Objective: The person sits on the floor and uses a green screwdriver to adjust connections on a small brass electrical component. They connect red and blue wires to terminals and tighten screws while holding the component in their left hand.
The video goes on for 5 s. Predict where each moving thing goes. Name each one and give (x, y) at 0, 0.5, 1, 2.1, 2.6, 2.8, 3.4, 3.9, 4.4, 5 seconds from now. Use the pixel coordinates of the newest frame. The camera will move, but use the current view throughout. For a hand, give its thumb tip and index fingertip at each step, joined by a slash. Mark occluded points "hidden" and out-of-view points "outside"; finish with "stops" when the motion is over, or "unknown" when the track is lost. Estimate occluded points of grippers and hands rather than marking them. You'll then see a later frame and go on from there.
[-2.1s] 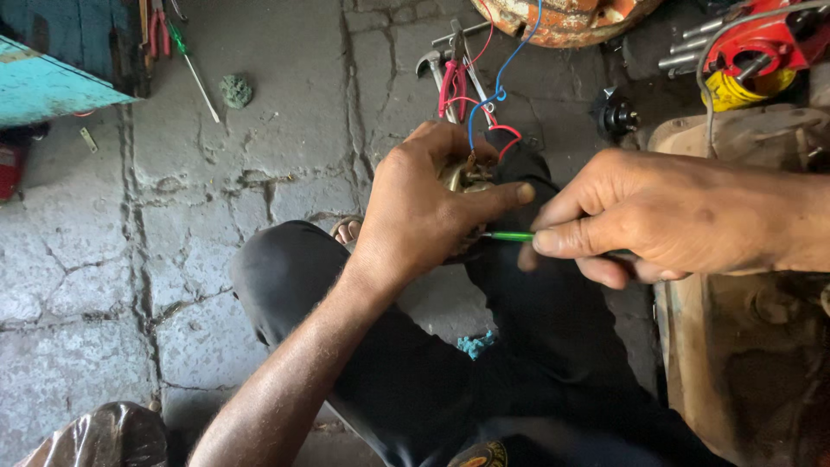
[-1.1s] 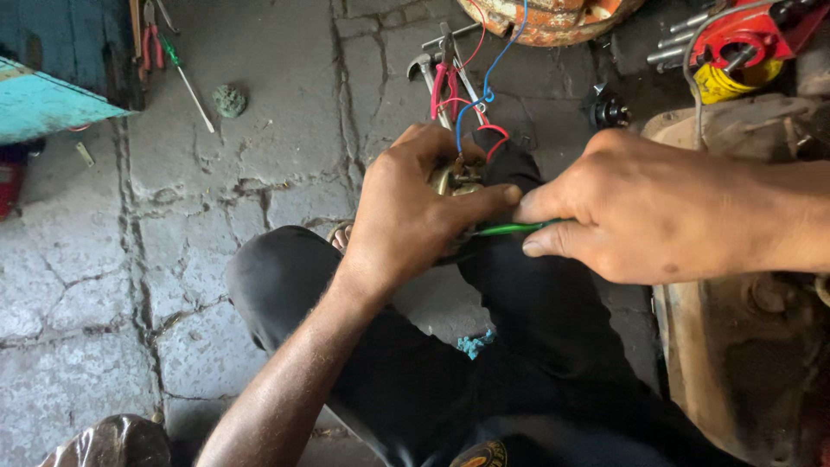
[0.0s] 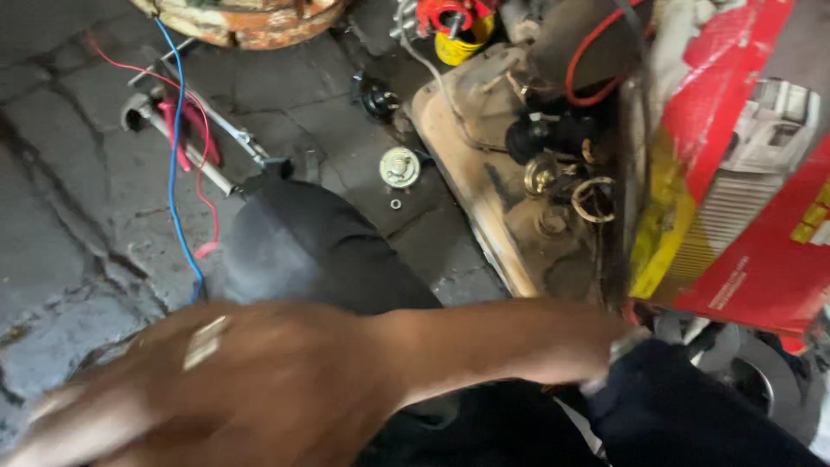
small brass horn: hidden hidden hidden (293, 427) (308, 455) (312, 441) (338, 406) (330, 395) (319, 415) (331, 388)
short green screwdriver: hidden hidden (222, 397) (391, 342) (380, 275) (429, 233) (380, 341) (357, 292) (386, 413) (342, 302)
blue wire: (174, 169) (234, 171) (295, 174) (354, 166) (337, 172) (268, 192) (258, 196) (353, 148) (320, 171) (333, 160)
red wire: (205, 136) (231, 178) (257, 220) (306, 176) (278, 195) (287, 89) stops
right hand: (193, 459)/(116, 433) (242, 447)/(212, 428) (255, 434)/(223, 418) (386, 356)/(358, 349) (358, 291)/(334, 288) (353, 225)/(340, 218) (380, 353)/(341, 343) (363, 336)/(378, 358) (356, 375)/(334, 352) (359, 345)/(358, 347)

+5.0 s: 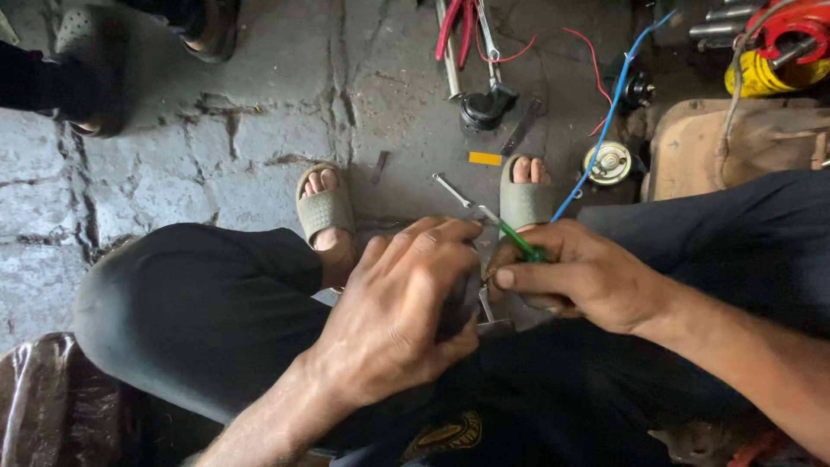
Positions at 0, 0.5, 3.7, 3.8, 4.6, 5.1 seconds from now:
small brass horn: (464, 298) (439, 298) (568, 105) (568, 105) hidden hidden
brass horn with metal bracket: (607, 163) (607, 163) (601, 177) (602, 158) (447, 86) (471, 104)
short green screwdriver: (517, 240) (517, 284) hidden hidden (656, 172) (629, 206)
blue wire: (610, 117) (608, 124) outside outside (627, 13) (634, 42)
left hand: (469, 326)/(462, 247) (451, 324)/(443, 256) (612, 203)/(588, 155) (614, 190)/(593, 133) (487, 151)/outside (502, 172)/outside
right hand: (509, 283)/(501, 284) (515, 299)/(496, 277) outside outside (576, 168)/(560, 156) (567, 186)/(562, 168)

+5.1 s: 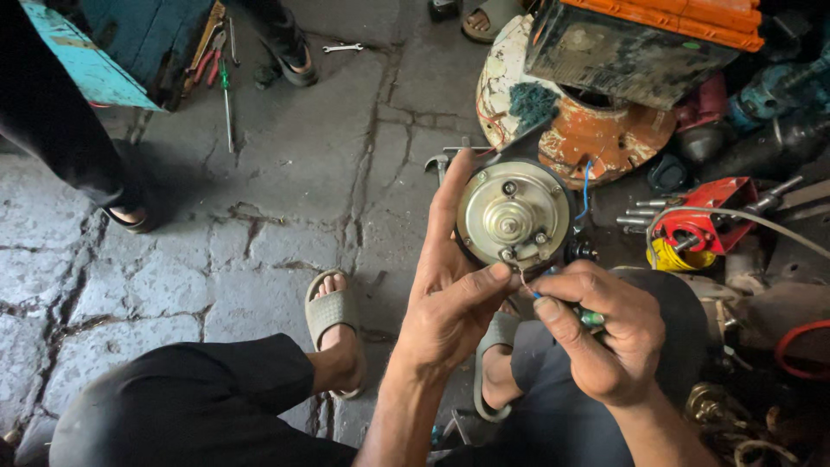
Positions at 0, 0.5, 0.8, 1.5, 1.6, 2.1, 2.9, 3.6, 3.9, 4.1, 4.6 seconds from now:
brass horn with metal bracket: (514, 215) (521, 214) (517, 212) (521, 214) (522, 214) (526, 219) (531, 222) (534, 222) (533, 223) (524, 223) (530, 229)
short green screwdriver: (591, 318) (621, 307) (618, 301) (619, 295) (619, 292) (618, 292) (608, 323) (603, 309) (590, 319) (590, 314) (608, 304)
blue wire: (584, 211) (579, 222) (574, 229) (575, 231) (577, 232) (552, 267) (580, 237) (581, 232) (586, 234) stops
left hand: (510, 272)/(467, 157) (526, 273)/(471, 156) (522, 271)/(463, 154) (523, 277)/(473, 163) (523, 279)/(475, 161) (534, 284)/(488, 162) (529, 276)/(491, 161) (517, 282)/(493, 175) (515, 283)/(492, 174) (519, 276)/(482, 169) (520, 269)/(494, 188)
right hand: (546, 299)/(542, 285) (567, 302)/(551, 295) (566, 296)/(551, 290) (569, 297)/(556, 291) (570, 297)/(557, 291) (567, 294)/(558, 294) (554, 282)/(566, 270) (555, 282)/(566, 269) (548, 282)/(564, 270) (547, 282)/(557, 264) (560, 270)/(573, 260)

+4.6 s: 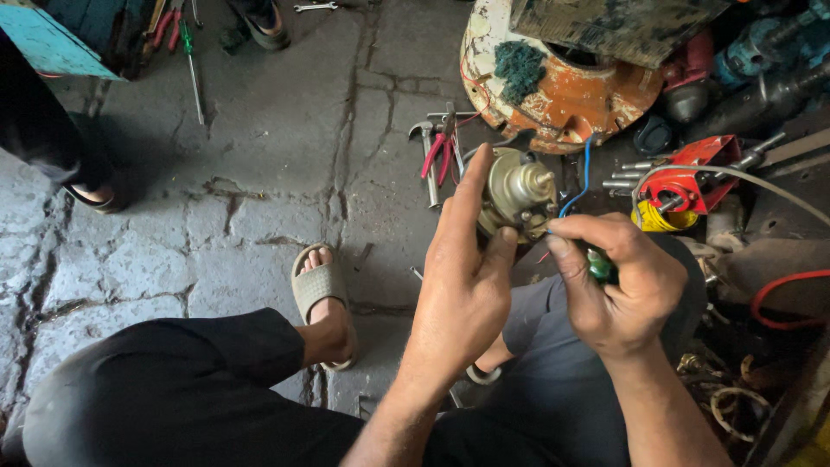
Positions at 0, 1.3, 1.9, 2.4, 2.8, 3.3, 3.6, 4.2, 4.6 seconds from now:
brass horn with metal bracket: (519, 191) (519, 206) (517, 208) (516, 207) (511, 210) (511, 209) (509, 211) (509, 216) (506, 218)
short green screwdriver: (598, 263) (585, 267) (577, 263) (594, 245) (568, 244) (560, 239) (555, 240) (551, 242) (544, 243)
left hand: (509, 233)/(481, 148) (508, 245)/(494, 166) (504, 245)/(492, 168) (508, 241)/(490, 168) (498, 241)/(485, 170) (494, 241)/(485, 173) (492, 241)/(482, 174) (498, 244)/(490, 180) (498, 245)/(490, 187)
right hand: (549, 232)/(563, 221) (547, 243)/(555, 231) (540, 246)/(545, 231) (548, 238)/(561, 231) (538, 239)/(556, 230) (538, 238)/(550, 230) (534, 241)/(549, 229) (528, 243)/(543, 231) (525, 244)/(538, 235)

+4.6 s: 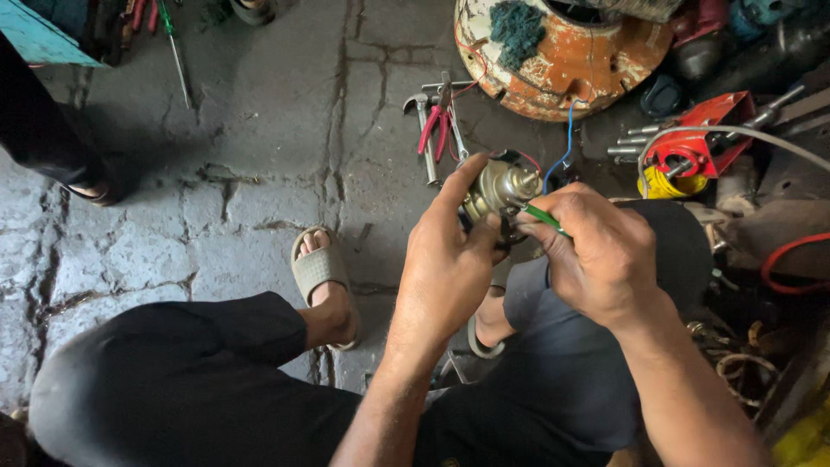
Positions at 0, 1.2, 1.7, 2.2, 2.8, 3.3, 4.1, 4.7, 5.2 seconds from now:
brass horn with metal bracket: (502, 192) (467, 207) (455, 199) (454, 202) (451, 196) (450, 196) (461, 199) (453, 211) (449, 214)
short green screwdriver: (542, 217) (487, 214) (487, 200) (485, 209) (482, 204) (487, 203) (497, 264) (525, 273) (523, 277)
blue wire: (564, 158) (479, 109) (479, 110) (481, 112) (480, 112) (481, 110) (541, 169) stops
left hand: (494, 221)/(484, 160) (434, 220)/(435, 209) (473, 252)/(462, 235) (468, 251)/(471, 252) (472, 254)/(466, 230) (475, 237)/(467, 225) (462, 235)/(440, 237) (461, 276)/(453, 255) (460, 272)/(451, 259)
right hand: (522, 218)/(535, 209) (482, 217)/(479, 204) (474, 216)/(478, 199) (477, 220)/(480, 204) (481, 212)/(473, 198) (476, 220)/(477, 200) (491, 270)/(491, 252) (484, 274)/(491, 267) (482, 275)/(492, 269)

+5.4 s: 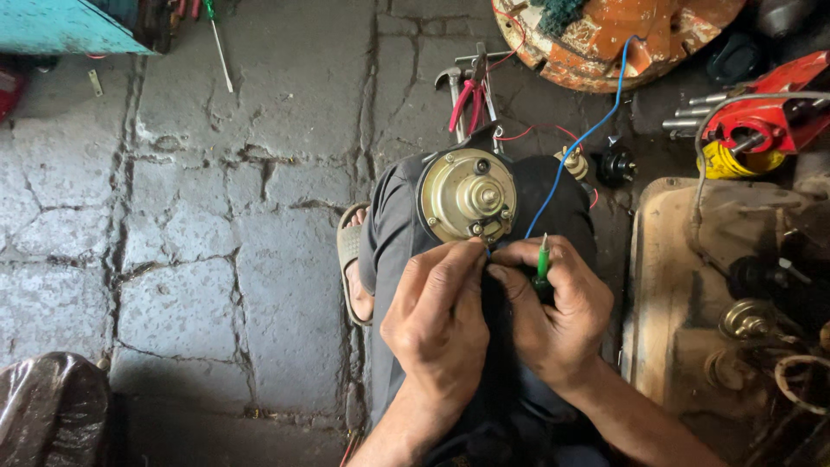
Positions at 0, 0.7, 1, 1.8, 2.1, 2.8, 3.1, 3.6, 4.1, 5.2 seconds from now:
brass horn with metal bracket: (467, 196) (469, 201) (474, 191) (467, 199) (469, 215) (445, 241) (426, 248) (393, 266) (435, 239) (463, 219)
short green screwdriver: (542, 265) (578, 251) (574, 225) (578, 230) (594, 233) (606, 274) (580, 276) (562, 242) (621, 213) (620, 327)
blue wire: (571, 150) (567, 147) (539, 128) (546, 128) (546, 133) (521, 133) (525, 150) (514, 179) (525, 158) (538, 144)
red wire: (558, 127) (558, 127) (558, 127) (558, 127) (558, 127) (558, 127) (558, 127) (558, 127) (525, 143) (542, 102)
left hand: (474, 258)/(472, 242) (505, 283)/(514, 246) (507, 260)/(513, 242) (481, 267)/(496, 232) (499, 274)/(441, 172) (462, 286)/(465, 211) (448, 282)/(422, 201) (388, 300)/(360, 221) (450, 292)/(428, 208) (505, 263)/(475, 175)
right hand: (498, 260)/(508, 254) (523, 266)/(541, 253) (529, 241)/(551, 217) (528, 250)/(539, 230) (550, 250)/(548, 236) (588, 267)/(582, 257) (567, 271)/(566, 257) (579, 251)/(564, 228) (608, 199)/(610, 192) (562, 284)/(555, 267)

